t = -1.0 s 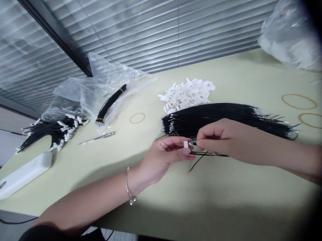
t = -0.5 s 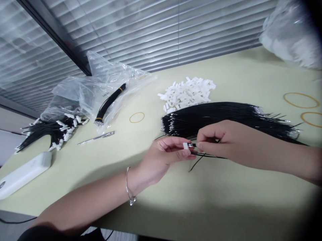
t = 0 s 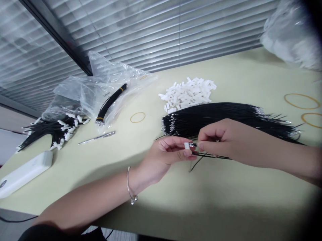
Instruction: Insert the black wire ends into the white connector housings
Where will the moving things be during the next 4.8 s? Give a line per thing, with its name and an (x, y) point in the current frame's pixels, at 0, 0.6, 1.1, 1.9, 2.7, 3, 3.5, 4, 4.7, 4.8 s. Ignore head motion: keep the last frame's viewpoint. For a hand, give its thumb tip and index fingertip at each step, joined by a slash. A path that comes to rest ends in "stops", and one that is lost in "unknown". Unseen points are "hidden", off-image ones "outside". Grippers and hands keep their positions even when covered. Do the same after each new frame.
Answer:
few black wires with metal tips: (195, 145) (194, 128) (193, 124) (194, 127) (195, 128) (195, 131) (194, 139) (197, 142) (192, 143) (192, 142)
left hand: (196, 153)/(193, 143) (195, 151)/(192, 141) (195, 151)/(193, 142) (195, 151)/(192, 142) (192, 148)/(189, 139) (192, 148)/(189, 139) (191, 150)/(191, 137) (191, 147)/(188, 133) (194, 151)/(190, 141) (194, 151)/(190, 140)
right hand: (196, 149)/(208, 156) (196, 129)/(199, 137) (194, 124)/(196, 132) (195, 128)/(199, 136) (195, 129)/(209, 137) (196, 131)/(214, 141) (196, 136)/(203, 145) (200, 143)/(210, 153) (196, 146)/(206, 155) (196, 145)/(206, 154)

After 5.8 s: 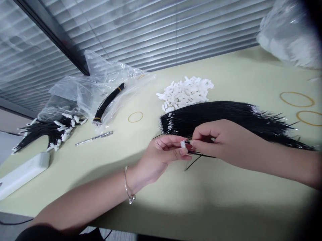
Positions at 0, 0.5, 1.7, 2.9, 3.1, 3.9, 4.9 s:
right hand: (190, 146)/(201, 154) (188, 141)/(196, 152) (199, 137)/(203, 148) (196, 143)/(202, 152) (195, 144)/(201, 153) (193, 142)/(205, 153) (195, 142)/(206, 151)

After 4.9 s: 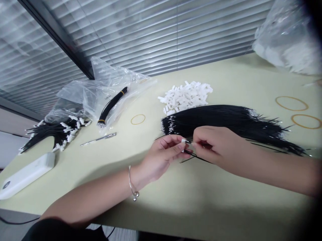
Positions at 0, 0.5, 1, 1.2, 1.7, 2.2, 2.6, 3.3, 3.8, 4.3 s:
white connector housing with black wires: (184, 142) (185, 143) (187, 145) (187, 147) (169, 127) (163, 123) (175, 137) (180, 143) (181, 144) (182, 147)
few black wires with metal tips: (190, 143) (191, 143) (192, 145) (191, 147) (193, 139) (177, 137) (187, 141) (190, 140) (189, 141) (189, 144)
left hand: (189, 144)/(187, 141) (190, 147)/(185, 144) (192, 150)/(186, 148) (193, 154)/(187, 150) (175, 131)/(171, 129) (168, 126)/(165, 124) (179, 138)/(178, 132) (185, 146)/(183, 138) (187, 147)/(184, 141) (189, 150)/(185, 146)
right hand: (196, 143)/(205, 151) (193, 143)/(204, 152) (194, 145)/(203, 155) (199, 146)/(204, 160) (202, 145)/(197, 145) (192, 144)/(190, 151) (193, 138)/(193, 144) (200, 141)/(205, 150) (196, 141)/(199, 151) (195, 144)/(198, 154)

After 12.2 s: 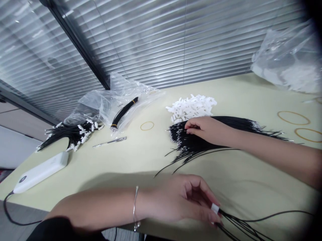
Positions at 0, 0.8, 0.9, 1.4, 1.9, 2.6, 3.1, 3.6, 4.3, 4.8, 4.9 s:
white connector housing with black wires: (215, 209) (215, 208) (215, 208) (215, 208) (215, 208) (214, 207) (196, 169) (188, 157) stops
few black wires with metal tips: hidden hidden hidden hidden hidden hidden (190, 110) (193, 132) (198, 163) (197, 166) (196, 166)
left hand: (225, 227)/(213, 206) (227, 225)/(213, 207) (228, 224)/(213, 206) (226, 225)/(213, 206) (226, 222)/(213, 204) (225, 222)/(215, 206) (205, 175)/(198, 169) (194, 157)/(190, 150) (193, 157)/(192, 152) (193, 159)/(190, 153) (192, 158)/(187, 150)
right hand: (187, 130)/(187, 133) (189, 136)/(186, 137) (189, 138)/(184, 138) (188, 134)/(186, 140) (187, 136)/(186, 141) (186, 131)/(189, 135) (193, 111)/(195, 117) unknown

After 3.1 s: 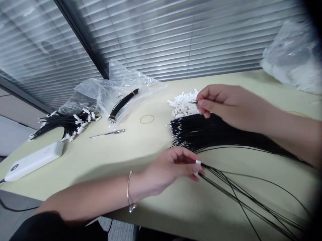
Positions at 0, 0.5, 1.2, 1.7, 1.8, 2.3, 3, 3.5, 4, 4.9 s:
white connector housing with black wires: (198, 165) (190, 152) (190, 153) (190, 154) (189, 154) (189, 153) (188, 152) (188, 151) (188, 151) (191, 155)
few black wires with metal tips: (196, 102) (198, 126) (200, 159) (199, 162) (198, 162) (197, 163) (196, 162) (196, 162) (198, 163) (199, 163)
left hand: (209, 171)/(200, 164) (197, 152)/(192, 145) (196, 152)/(195, 147) (196, 154)/(192, 148) (194, 153)/(189, 145) (195, 155)/(185, 150) (194, 154)/(181, 154) (194, 154)/(180, 159) (194, 158)/(182, 161) (200, 161)/(190, 150)

